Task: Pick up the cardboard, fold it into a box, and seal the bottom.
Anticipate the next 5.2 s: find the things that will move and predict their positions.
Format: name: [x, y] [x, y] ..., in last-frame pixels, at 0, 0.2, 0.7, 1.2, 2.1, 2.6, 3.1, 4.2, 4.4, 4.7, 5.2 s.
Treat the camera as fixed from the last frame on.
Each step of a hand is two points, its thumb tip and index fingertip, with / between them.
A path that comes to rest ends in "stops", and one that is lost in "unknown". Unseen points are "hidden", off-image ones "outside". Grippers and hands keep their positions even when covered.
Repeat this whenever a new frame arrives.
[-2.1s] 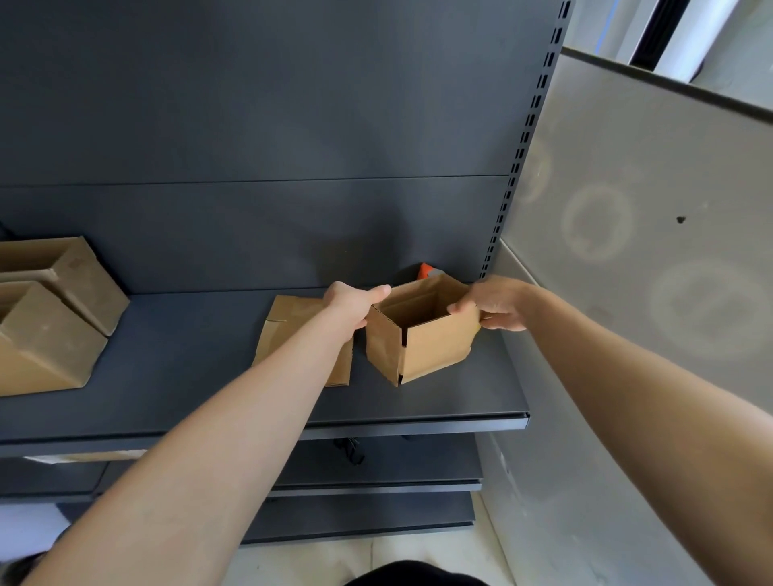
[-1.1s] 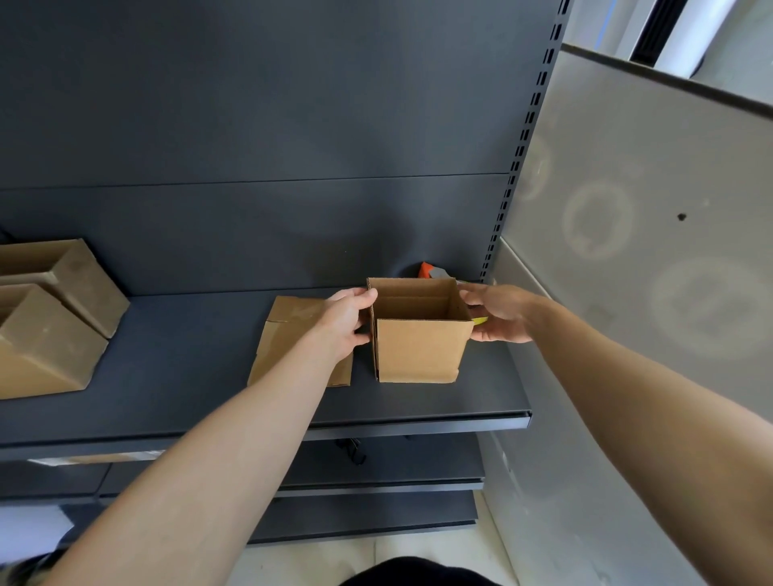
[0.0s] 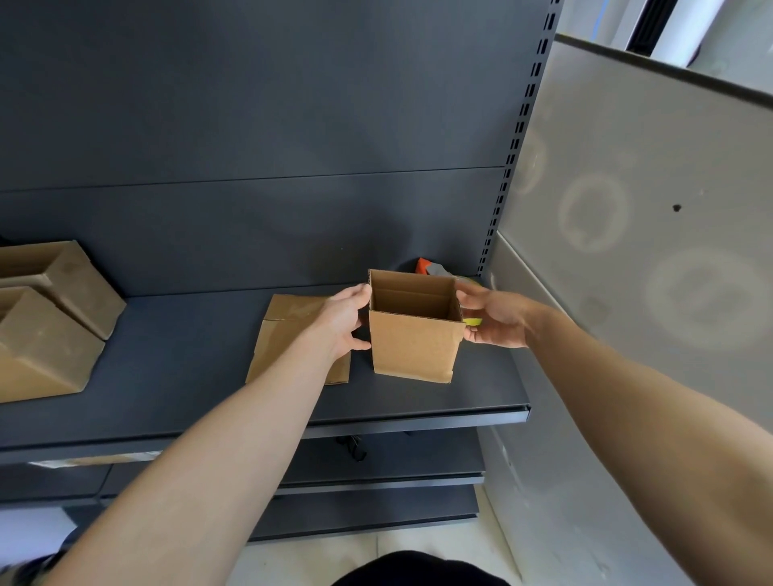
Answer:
small brown cardboard box: [414, 327] [412, 328] [413, 329] [412, 331] [412, 334] [412, 339] stops
orange tape dispenser with yellowish tape roll: [435, 269] [435, 269] [435, 269] [435, 269] [435, 269] [435, 269] [464, 267] [453, 272] [448, 272] [444, 275] [449, 283]
left hand: [372, 292]/[365, 287] [385, 302]/[376, 289] [382, 311]/[383, 294] [399, 317]/[389, 301] [397, 319]/[385, 285] [405, 309]/[396, 307] [403, 313]/[401, 310] [402, 312]/[403, 308] [390, 293]/[398, 297] [370, 254]/[397, 291] [383, 286]/[384, 287]
right hand: [456, 297]/[442, 287] [451, 296]/[441, 286] [439, 303]/[437, 297] [437, 308]/[431, 300] [440, 289]/[441, 308] [443, 314]/[437, 310] [454, 312]/[450, 307] [467, 240]/[454, 262] [464, 239]/[454, 263] [463, 240]/[453, 264] [455, 242]/[452, 264]

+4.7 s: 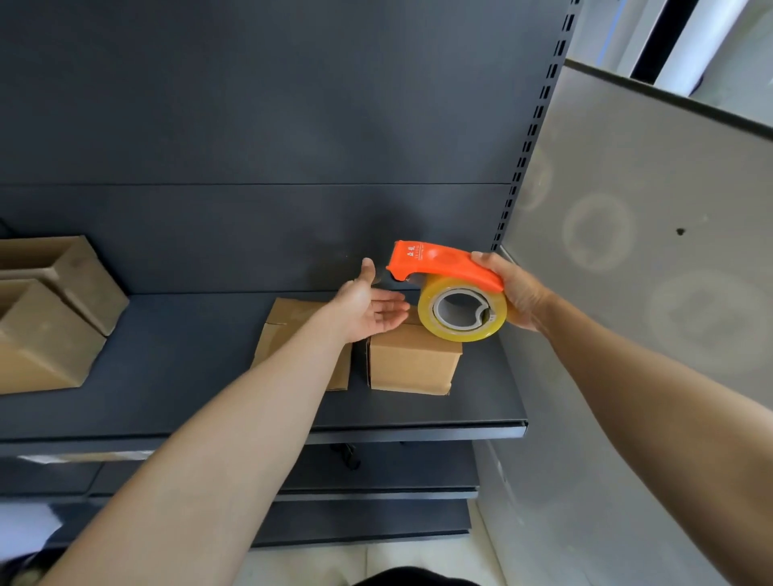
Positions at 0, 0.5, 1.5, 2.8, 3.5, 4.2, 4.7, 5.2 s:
orange tape dispenser with yellowish tape roll: [453, 288] [454, 293] [425, 301] [423, 302] [434, 306] [461, 307] [525, 310] [570, 319]
left hand: [375, 263]/[401, 300] [386, 295]/[388, 296] [356, 319]/[359, 322] [407, 338]/[384, 314] [411, 351]/[378, 313] [412, 353]/[395, 305] [406, 349]/[395, 304] [403, 348]/[391, 303]
right hand: [468, 254]/[456, 276] [460, 255]/[456, 277] [418, 262]/[437, 283] [417, 259]/[436, 284] [417, 270]/[435, 290] [443, 276]/[458, 293] [518, 288]/[528, 305] [562, 303]/[564, 312]

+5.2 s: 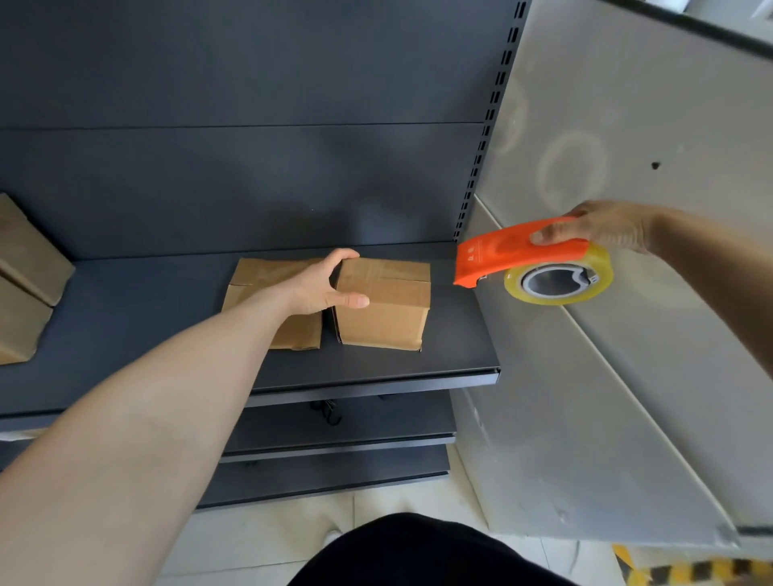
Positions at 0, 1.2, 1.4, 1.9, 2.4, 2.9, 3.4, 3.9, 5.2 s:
small brown cardboard box: [383, 303] [372, 298] [372, 297] [370, 300] [365, 296] [368, 296] [365, 294] [368, 294] [212, 244]
orange tape dispenser with yellowish tape roll: [540, 260] [502, 295] [511, 295] [529, 307] [465, 300] [439, 276] [429, 265] stops
left hand: [373, 302]/[359, 256] [428, 276]/[416, 255] [429, 272]/[416, 256] [425, 271]/[414, 260] [411, 288]/[412, 258] [389, 266]/[400, 241] [371, 262]/[344, 224] [342, 244]/[340, 270] [159, 285]/[154, 270]
right hand: [533, 243]/[536, 256] [490, 278]/[510, 287] [512, 277]/[514, 291] [520, 291]/[538, 303] [433, 285]/[464, 281] [427, 283]/[446, 277] [404, 264]/[419, 278] [403, 273]/[410, 280] [261, 219]/[244, 251]

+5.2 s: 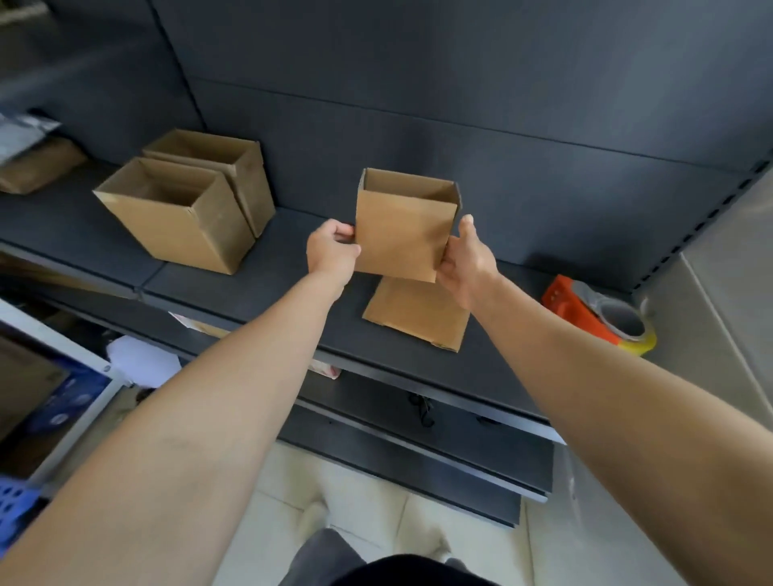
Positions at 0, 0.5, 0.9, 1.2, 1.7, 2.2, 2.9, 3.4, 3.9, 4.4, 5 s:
small brown cardboard box: [406, 227] [296, 209] [289, 203] stops
small brown cardboard box: [419, 307] [419, 307] [419, 307] [419, 307] [422, 293] [493, 291] [550, 321] [553, 320] [567, 327] [558, 382] [567, 368]
left hand: [353, 250]/[355, 236] [257, 223]/[261, 217] [262, 220]/[259, 221] [269, 221]/[269, 218] [374, 282]/[377, 281] [447, 292]/[441, 293] [531, 256]/[508, 245] [534, 257]/[501, 245] [539, 285]/[510, 257] [535, 303]/[541, 280] [572, 299]/[557, 277]
right hand: [461, 217]/[429, 241] [326, 188]/[330, 215] [316, 202]/[320, 221] [332, 207]/[323, 220] [451, 302]/[462, 315] [521, 294]/[527, 275] [600, 279]/[615, 295] [609, 306]/[618, 311] [620, 305]/[616, 313] [588, 319]/[575, 322] [562, 334]/[544, 302]

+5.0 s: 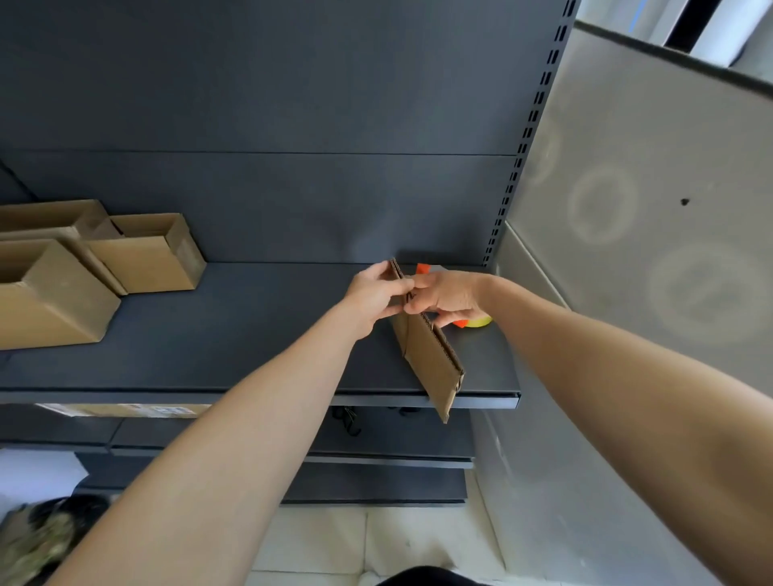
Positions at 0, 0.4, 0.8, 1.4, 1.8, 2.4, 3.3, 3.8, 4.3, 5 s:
small brown cardboard box: [425, 341] [432, 335] [432, 318] [434, 319] [430, 319] [430, 319] [427, 323] [427, 329] stops
orange tape dispenser with yellowish tape roll: [449, 291] [449, 291] [449, 291] [449, 291] [449, 291] [449, 291] [449, 291] [449, 291] [458, 288] [476, 262]
left hand: [410, 282]/[400, 266] [407, 280]/[389, 255] [391, 291]/[384, 264] [396, 292]/[397, 273] [412, 292]/[396, 285] [403, 296]/[401, 273] [412, 306]/[400, 272] [421, 298]/[415, 298] [430, 296]/[425, 286] [425, 296]/[423, 287]
right hand: [406, 313]/[393, 290] [432, 318]/[432, 316] [462, 267]/[473, 287] [460, 264]/[472, 287] [480, 291]/[462, 289] [452, 308]/[451, 292] [459, 275]/[453, 295] [452, 306]/[446, 297] [480, 298]/[474, 287] [483, 246]/[487, 254]

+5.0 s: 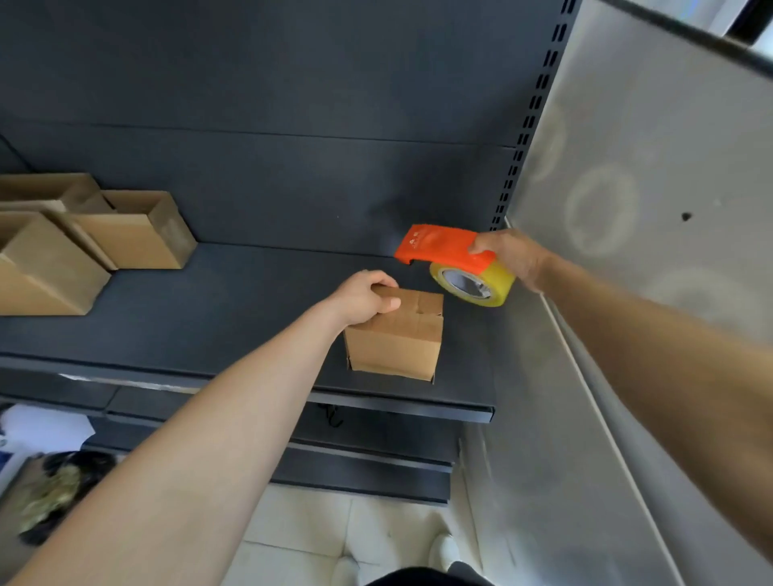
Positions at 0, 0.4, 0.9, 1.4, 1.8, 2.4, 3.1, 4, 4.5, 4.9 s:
orange tape dispenser with yellowish tape roll: [458, 263] [444, 276] [442, 275] [435, 279] [430, 283] [454, 297] [434, 291] [423, 290] stops
left hand: [397, 297]/[398, 287] [387, 296]/[392, 284] [363, 263]/[382, 278] [364, 271]/[364, 280] [357, 274]/[360, 287] [334, 278]/[344, 288] [314, 276]/[326, 289] [331, 304]/[336, 320] [338, 304]/[342, 316] [333, 315]/[339, 307]
right hand: [462, 248]/[467, 256] [446, 242]/[444, 261] [449, 241]/[444, 264] [436, 243]/[438, 262] [416, 249]/[428, 264] [429, 276]/[454, 279] [403, 266]/[434, 274] [391, 267]/[422, 271] stops

